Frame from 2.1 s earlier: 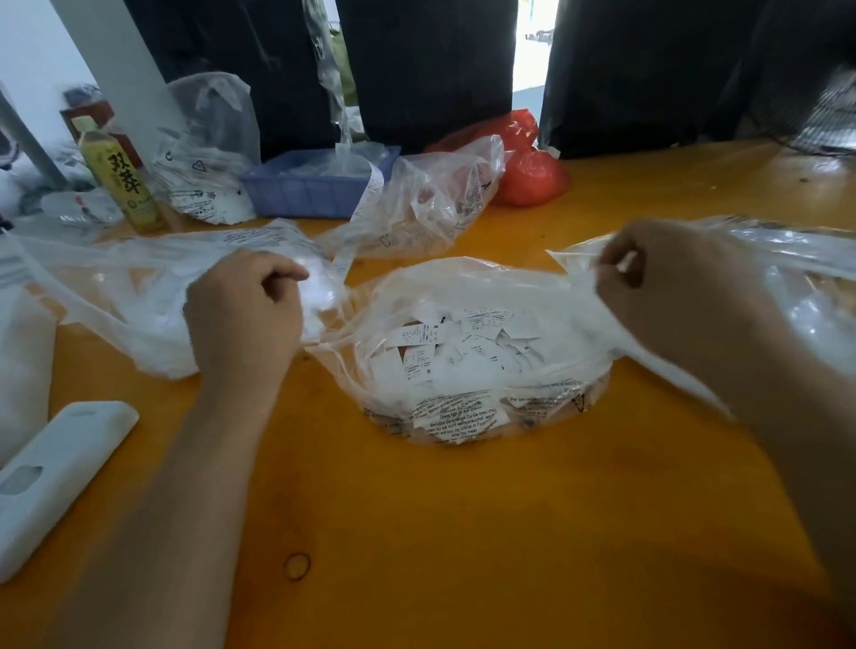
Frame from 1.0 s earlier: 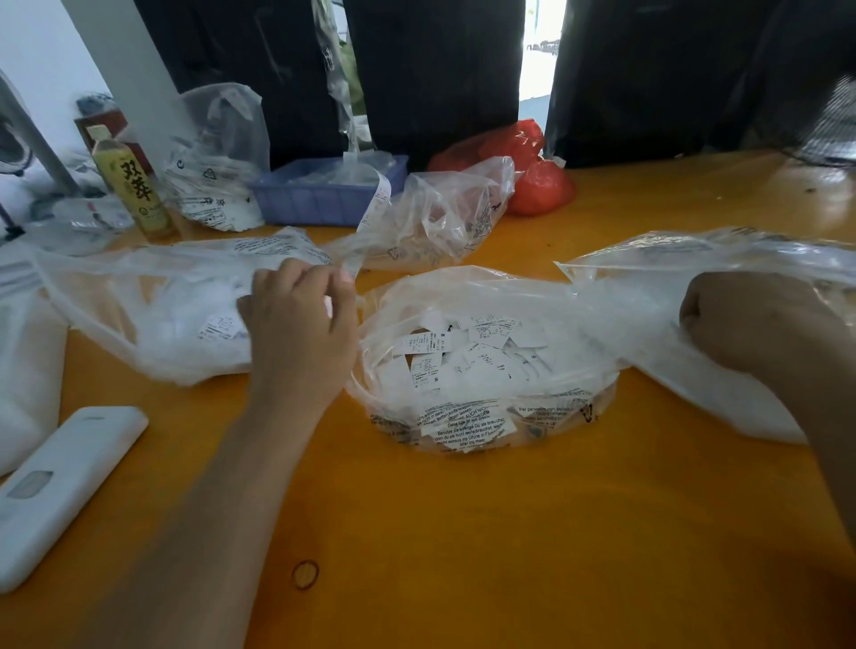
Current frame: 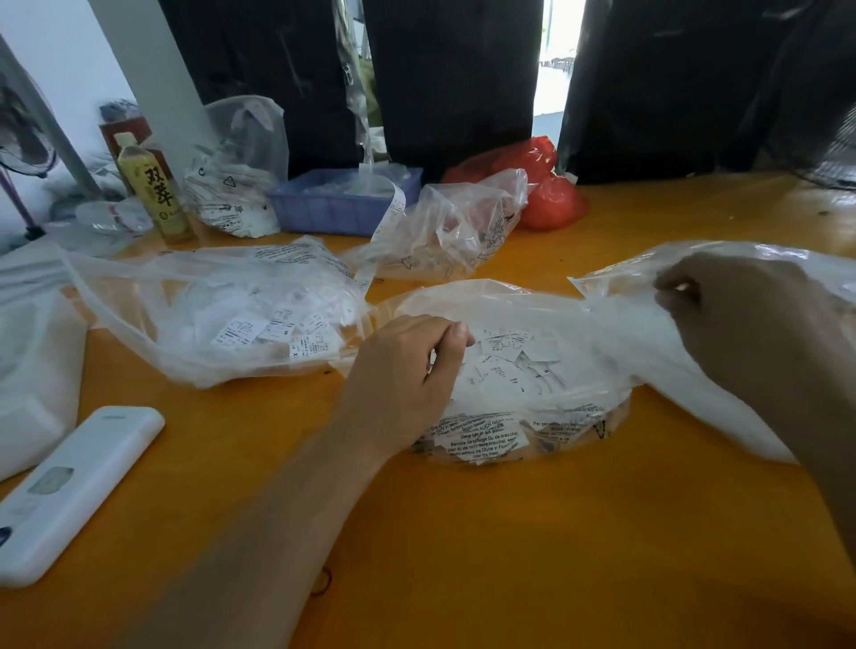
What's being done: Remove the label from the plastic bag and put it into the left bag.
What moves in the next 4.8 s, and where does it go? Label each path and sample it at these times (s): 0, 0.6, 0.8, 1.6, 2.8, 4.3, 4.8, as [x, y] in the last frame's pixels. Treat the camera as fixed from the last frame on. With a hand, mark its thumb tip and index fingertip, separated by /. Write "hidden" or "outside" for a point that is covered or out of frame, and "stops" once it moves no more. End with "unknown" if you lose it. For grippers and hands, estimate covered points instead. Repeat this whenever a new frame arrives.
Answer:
white printed label: hidden hidden hidden hidden [530, 339] [529, 321] [515, 343]
small clear plastic sleeve: hidden [477, 342] [483, 338] [461, 343] [458, 337] [474, 338] [474, 347]
left hand: [460, 319]/[470, 338] [501, 347]/[501, 333] [486, 339]/[483, 335] [467, 345]/[458, 332] [449, 324]/[457, 319] [466, 330]/[471, 322] [473, 332]/[477, 325]
right hand: [680, 282]/[669, 274] [530, 330]/[520, 314] [510, 334]/[502, 326] [489, 383]/[511, 384] [544, 327]/[544, 330] [545, 320]/[556, 318] [532, 337]/[540, 335]

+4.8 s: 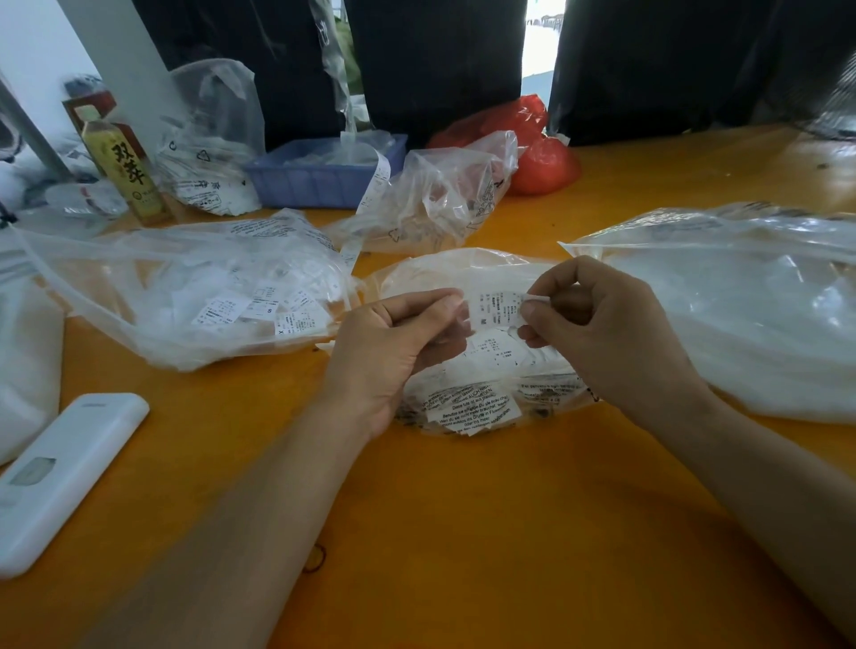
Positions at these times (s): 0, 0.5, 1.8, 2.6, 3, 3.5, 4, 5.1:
white printed label: [506, 309] [477, 314] [470, 308] [350, 274] hidden hidden hidden hidden
small clear plastic sleeve: [463, 316] [470, 319] [470, 308] [350, 274] hidden hidden hidden hidden
left hand: [461, 299]/[465, 293] [468, 299]/[469, 289] [469, 303]/[468, 280] [335, 272]/[345, 255] [261, 307]/[249, 308] [287, 273]/[267, 332] [311, 248]/[315, 294] [487, 301]/[488, 302]
right hand: [523, 303]/[532, 300] [519, 304]/[517, 300] [513, 293]/[514, 281] [560, 271]/[556, 262] [704, 273]/[698, 292] [738, 289]/[730, 301] [641, 231]/[624, 246] [497, 303]/[510, 314]

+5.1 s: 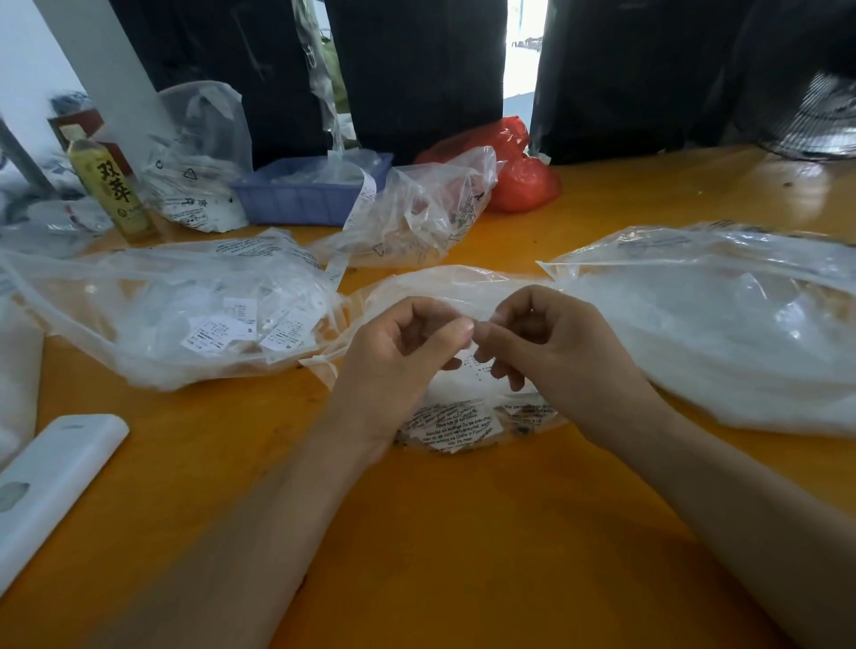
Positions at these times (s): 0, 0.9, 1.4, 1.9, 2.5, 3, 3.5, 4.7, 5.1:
white printed label: hidden hidden hidden hidden [519, 299] [537, 293] [507, 301] [493, 342] [482, 344]
small clear plastic sleeve: [472, 335] [428, 327] [442, 335] [442, 334] [448, 334] [470, 336] [475, 337] [467, 349] [469, 346]
left hand: [465, 320]/[466, 320] [428, 307]/[432, 304] [438, 321]/[440, 308] [438, 306]/[454, 309] [433, 309]/[447, 317] [458, 328]/[468, 317] [464, 341]/[470, 318] [469, 342]/[475, 317] [468, 333]/[472, 312]
right hand: [475, 322]/[489, 332] [455, 398]/[489, 409] [516, 339]/[506, 332] [521, 317]/[520, 333] [520, 301]/[536, 264] [526, 295]/[528, 293] [521, 299]/[522, 290] [504, 340]/[503, 319] [493, 327]/[496, 319]

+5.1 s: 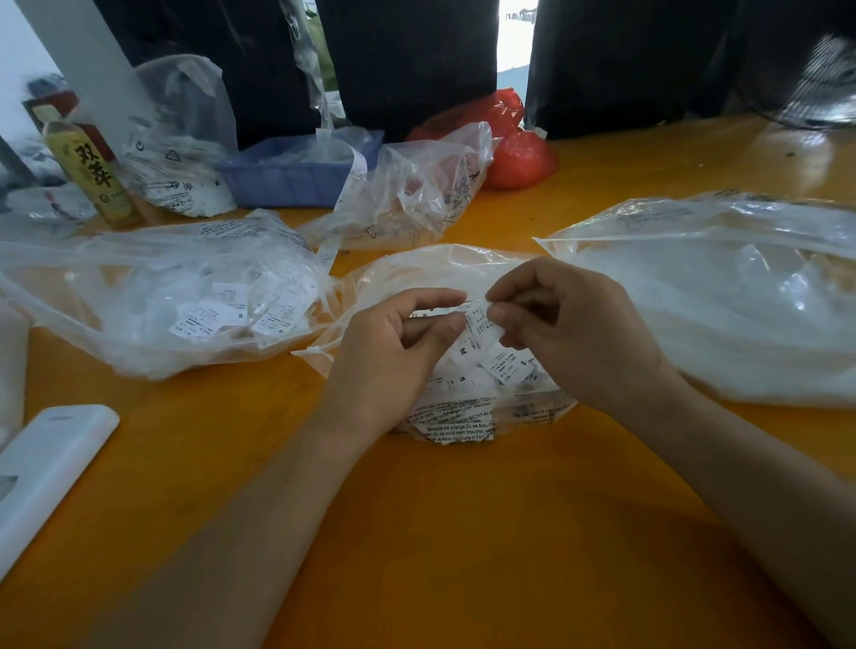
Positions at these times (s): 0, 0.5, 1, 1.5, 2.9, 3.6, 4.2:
white printed label: [479, 322] [478, 329] [455, 337] [480, 325] [387, 270] hidden hidden
small clear plastic sleeve: [465, 325] [468, 330] [455, 337] [477, 325] [387, 270] hidden hidden
left hand: [464, 312]/[467, 289] [455, 310]/[461, 292] [444, 302]/[454, 288] [469, 314]/[455, 284] [369, 277]/[367, 255] [271, 312]/[244, 294] [266, 250]/[286, 246]
right hand: [489, 305]/[492, 296] [498, 297]/[494, 287] [473, 309]/[481, 319] [492, 298]/[505, 293] [528, 247]/[539, 273] [675, 299]/[683, 298] [670, 287]/[680, 280]

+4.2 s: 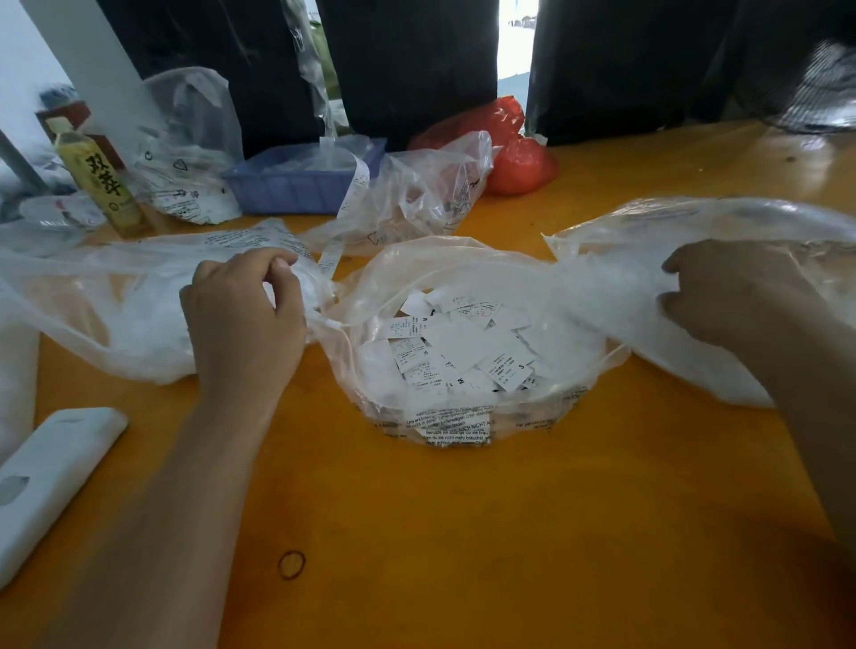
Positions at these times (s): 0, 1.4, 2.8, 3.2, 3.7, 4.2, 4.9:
white printed label: hidden hidden [528, 301] [522, 285] [518, 282] [493, 307] [466, 327]
small clear plastic sleeve: hidden [463, 325] [445, 322] [445, 322] [453, 322] [450, 325] [456, 330]
left hand: [270, 257]/[289, 253] [460, 309]/[454, 311] [432, 313]/[435, 302] [433, 317]/[435, 303] [440, 313]/[442, 302] [446, 314]/[449, 301] [451, 311]/[457, 300]
right hand: [667, 292]/[677, 285] [486, 294]/[493, 326] [510, 291]/[516, 304] [506, 282]/[504, 290] [509, 275]/[524, 253] [492, 307]/[489, 279] [488, 301]/[499, 270]

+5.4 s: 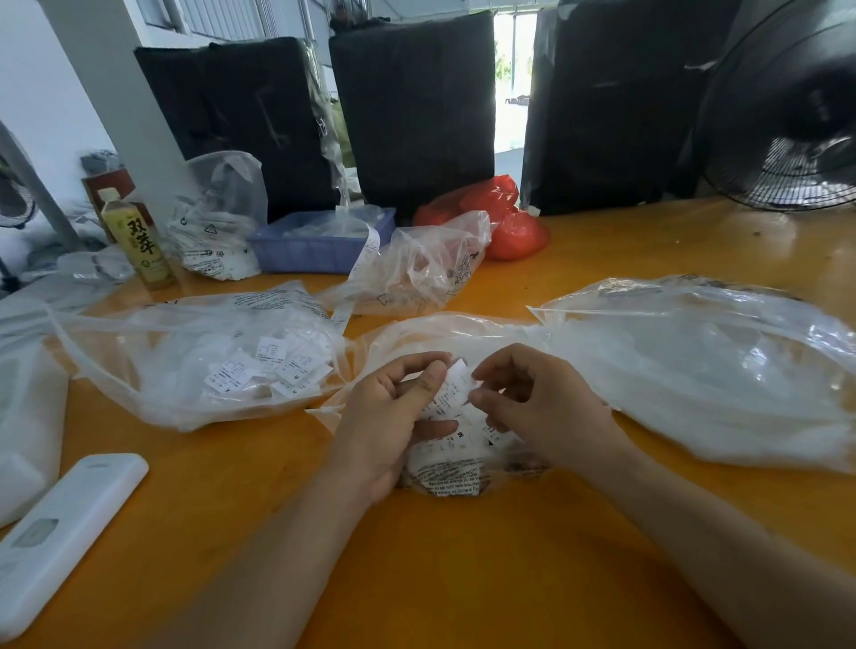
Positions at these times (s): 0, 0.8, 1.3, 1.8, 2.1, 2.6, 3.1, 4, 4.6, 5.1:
white printed label: [451, 389] hidden hidden [255, 380] stops
small clear plastic sleeve: hidden hidden hidden [567, 308] [495, 343] [470, 380] [457, 380] [462, 372] [447, 381] [448, 375]
left hand: [443, 364]/[453, 356] [274, 332]/[287, 317] [254, 369]/[254, 359] [420, 360]/[447, 353] [483, 371]/[472, 339] [479, 387]/[494, 377] [453, 365]/[471, 362] [453, 364]/[463, 350] [441, 374]/[434, 362] [435, 363]/[438, 358]
right hand: [470, 389]/[476, 378] [651, 336]/[633, 347] [675, 360]/[663, 371] [583, 305]/[573, 299] [515, 340]/[502, 333] [477, 365]/[472, 344] [655, 319]/[642, 331] [479, 357]/[481, 362] [488, 417]/[459, 373] [504, 359]/[495, 356]

